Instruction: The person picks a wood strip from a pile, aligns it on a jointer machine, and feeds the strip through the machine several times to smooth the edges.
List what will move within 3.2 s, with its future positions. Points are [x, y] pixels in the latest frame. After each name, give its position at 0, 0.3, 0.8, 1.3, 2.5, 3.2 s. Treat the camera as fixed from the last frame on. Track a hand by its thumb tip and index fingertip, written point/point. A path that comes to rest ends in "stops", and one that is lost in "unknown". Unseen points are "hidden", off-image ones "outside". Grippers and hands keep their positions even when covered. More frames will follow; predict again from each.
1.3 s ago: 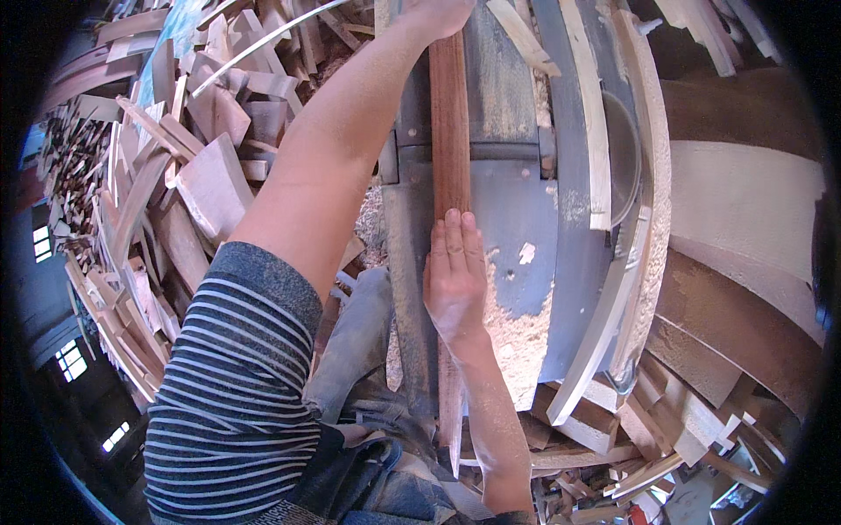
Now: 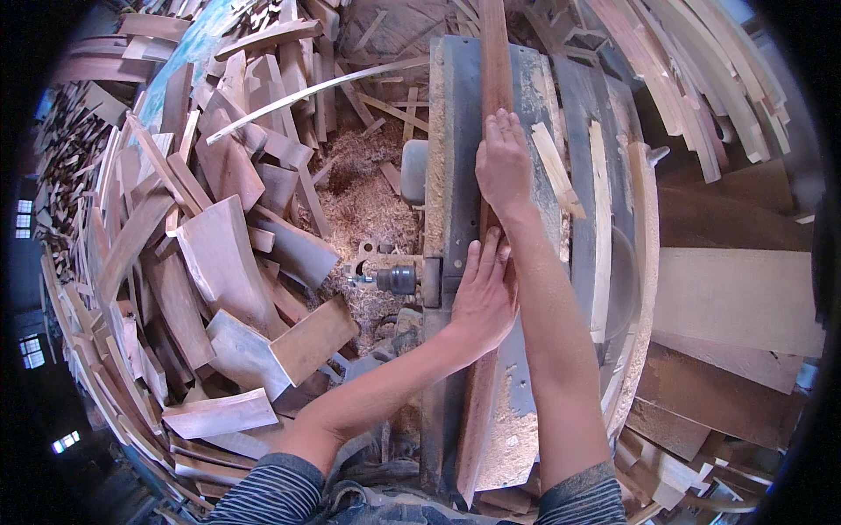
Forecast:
long reddish-brown wood strip: [494, 223] [495, 167] [493, 218] [495, 180] [518, 129] [501, 420]
left hand: [517, 288]/[511, 250] [523, 230]/[518, 183] [508, 166]/[511, 133] [508, 117]/[507, 93] [270, 386]/[250, 373] outside
right hand: [488, 140]/[493, 116] [488, 95]/[493, 75] [498, 246]/[513, 214] [487, 220]/[498, 189] [499, 68]/[506, 58] [527, 404]/[523, 380]

